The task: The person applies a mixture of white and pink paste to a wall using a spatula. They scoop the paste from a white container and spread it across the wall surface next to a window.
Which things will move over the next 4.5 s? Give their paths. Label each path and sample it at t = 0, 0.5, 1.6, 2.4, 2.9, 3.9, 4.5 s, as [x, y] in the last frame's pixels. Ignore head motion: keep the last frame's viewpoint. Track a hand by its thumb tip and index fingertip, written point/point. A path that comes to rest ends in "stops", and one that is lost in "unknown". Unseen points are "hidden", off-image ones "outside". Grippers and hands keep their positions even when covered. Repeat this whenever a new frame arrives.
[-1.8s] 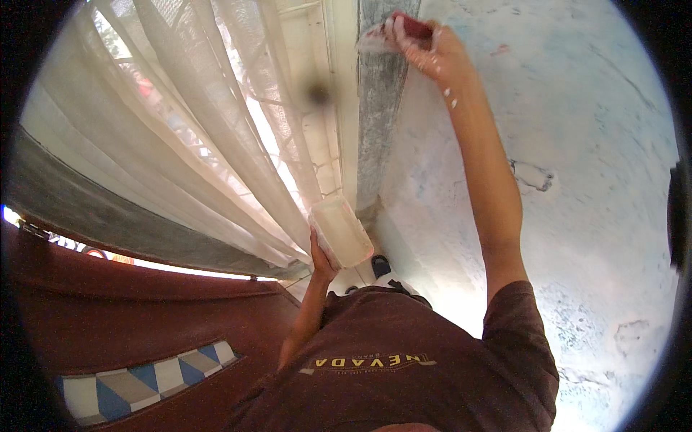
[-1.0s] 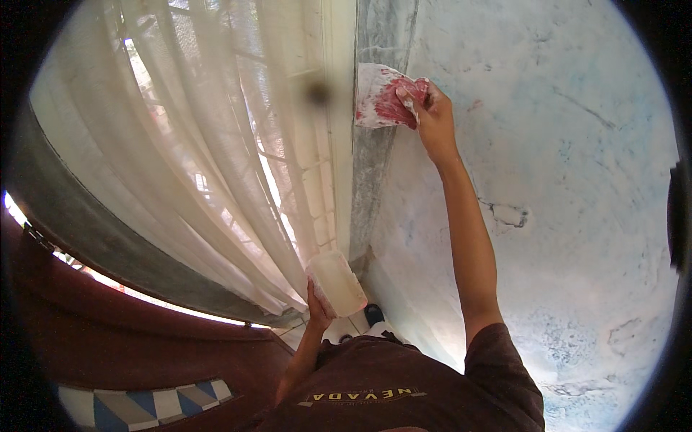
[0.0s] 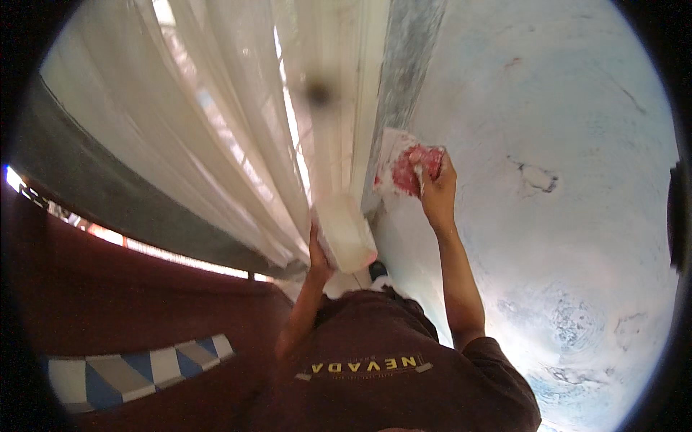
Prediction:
red plastic spatula: [407, 165] [378, 232] [407, 227] [397, 228] [400, 243] [376, 234] [427, 197]
white plastic paste container: [344, 233] [367, 240] [378, 235] [378, 237] [373, 235] stops
left hand: [313, 222]/[335, 214] [340, 227]/[368, 221] [349, 221]/[377, 215] [352, 224]/[378, 218] [345, 224]/[374, 217] [339, 229]/[370, 219] [335, 225]/[360, 214]
right hand: [419, 160]/[422, 155] [376, 231]/[379, 224] [418, 228]/[417, 215] [402, 229]/[404, 217] [415, 238]/[420, 223] [385, 243]/[388, 235] [440, 204]/[440, 186]

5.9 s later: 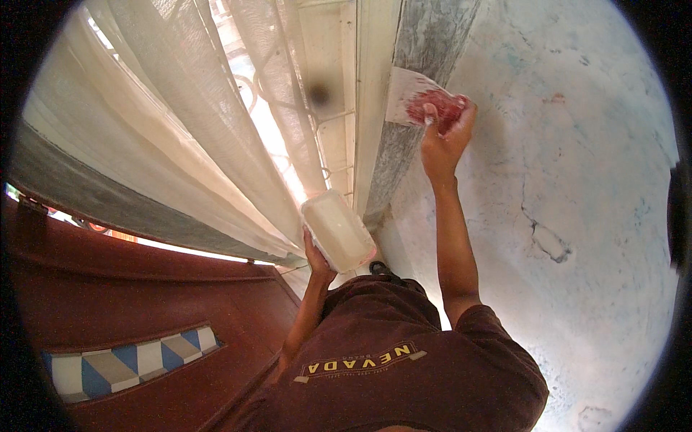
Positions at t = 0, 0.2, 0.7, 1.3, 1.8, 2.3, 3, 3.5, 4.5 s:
red plastic spatula: [424, 102] [419, 92] [424, 65] [455, 52] [441, 18] [444, 102] [427, 3] [424, 18] outside
right hand: [431, 103]/[453, 99] [420, 90]/[438, 87] [435, 67]/[458, 63] [464, 58]/[490, 60] [447, 21]/[477, 18] [452, 111]/[456, 102] [476, 19]/outside [439, 15]/[440, 8] outside

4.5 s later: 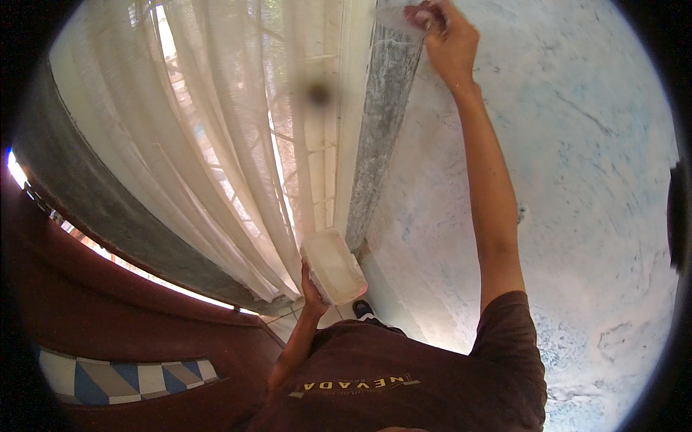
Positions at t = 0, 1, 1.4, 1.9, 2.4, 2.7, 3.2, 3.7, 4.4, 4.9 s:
red plastic spatula: [409, 17] [429, 44] [370, 167] [397, 99] [403, 36] [419, 37] outside [406, 61] [420, 55] [371, 233]
right hand: [429, 19]/[423, 10] [435, 49]/[434, 43] [385, 164]/[384, 162] [412, 104]/[416, 102] [421, 32]/[419, 25] [435, 44]/[428, 34] outside [419, 57]/[426, 48] [441, 56]/[459, 45] [402, 244]/[381, 226]

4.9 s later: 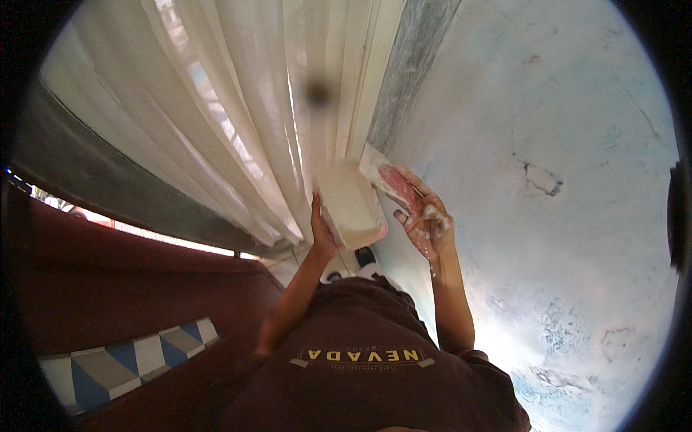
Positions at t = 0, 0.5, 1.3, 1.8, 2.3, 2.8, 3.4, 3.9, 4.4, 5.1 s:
red plastic spatula: [391, 180] [371, 204] [409, 178] [435, 12] outside [430, 5] outside outside [422, 22] [412, 60]
white plastic paste container: [350, 205] [355, 208] [346, 212] [341, 198] [336, 208] [335, 195] [336, 186] stops
left hand: [314, 193]/[339, 188] [321, 197]/[347, 191] [314, 201]/[339, 192] [304, 194]/[331, 179] [301, 208]/[323, 190] [303, 188]/[329, 175] [304, 174]/[331, 168] stops
right hand: [427, 196]/[403, 173] [399, 216]/[393, 206] [423, 183]/[422, 168] [458, 17]/[450, 11] outside/[450, 5] [449, 9]/[449, 15] [471, 5]/[475, 8] [446, 2]/outside [440, 15]/[450, 9] [436, 64]/[440, 52]

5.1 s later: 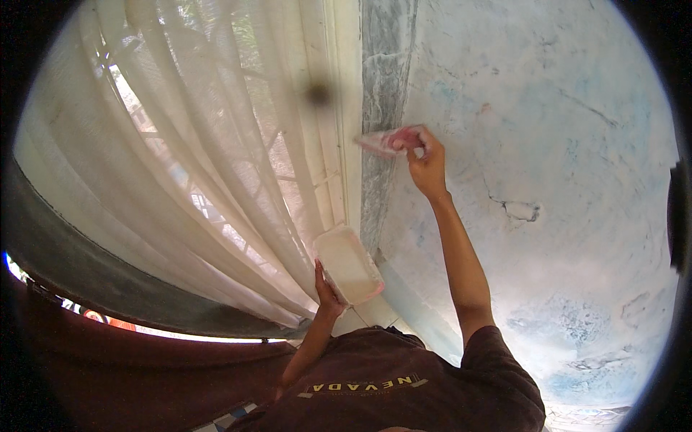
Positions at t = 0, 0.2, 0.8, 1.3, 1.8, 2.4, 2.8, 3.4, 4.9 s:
red plastic spatula: [388, 141] [385, 135] [389, 88] [404, 32] [387, 78] [390, 43] outside outside [395, 266]
white plastic paste container: [348, 266] [349, 264] [351, 261] [351, 260] [351, 259] [355, 255] [354, 255] [353, 260] [381, 275]
left hand: [317, 261]/[341, 252] [317, 260]/[341, 251] [320, 255]/[344, 245] [320, 254]/[349, 244] [321, 251]/[353, 241] [323, 245]/[360, 236] [323, 248]/[347, 239] [322, 249]/[354, 240] [351, 269]/[377, 256]
right hand: [409, 139]/[410, 127] [407, 131]/[396, 120] [404, 73]/[415, 56] [415, 36]/[431, 37] [418, 66]/[400, 57] [403, 26]/[410, 15] outside outside/[466, 4] [401, 269]/[406, 261]

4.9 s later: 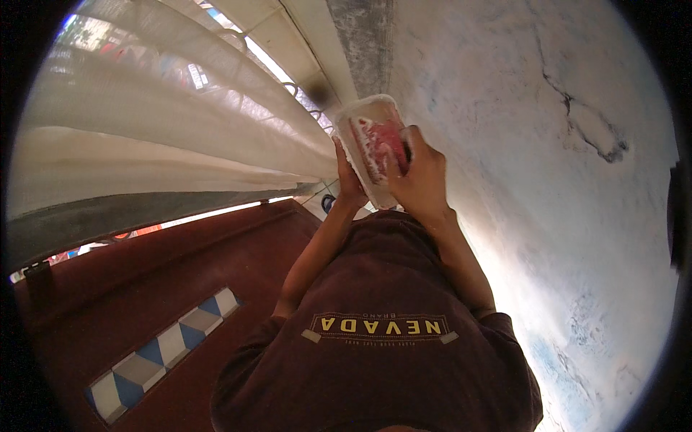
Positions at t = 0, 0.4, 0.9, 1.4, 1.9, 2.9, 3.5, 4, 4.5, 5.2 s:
red plastic spatula: [382, 146] [412, 146] [402, 140] [386, 142] [384, 145] [370, 158] [388, 138] [384, 139] [399, 124] [379, 142]
left hand: [332, 140]/[371, 123] [375, 173]/[380, 143] [341, 143]/[383, 128] [339, 141]/[382, 124] [338, 141]/[380, 125] [342, 140]/[381, 128] [336, 140]/[377, 125] [344, 136]/[383, 123] [343, 140]/[384, 127] [337, 147]/[377, 131]
right hand: [390, 151]/[400, 140] [425, 146]/[436, 148] [406, 144]/[412, 140] [387, 146]/[390, 136] [385, 147]/[384, 136] [376, 154]/[371, 140] [386, 140]/[386, 126] [388, 139]/[391, 128] [397, 127]/[399, 113] [383, 142]/[387, 130]

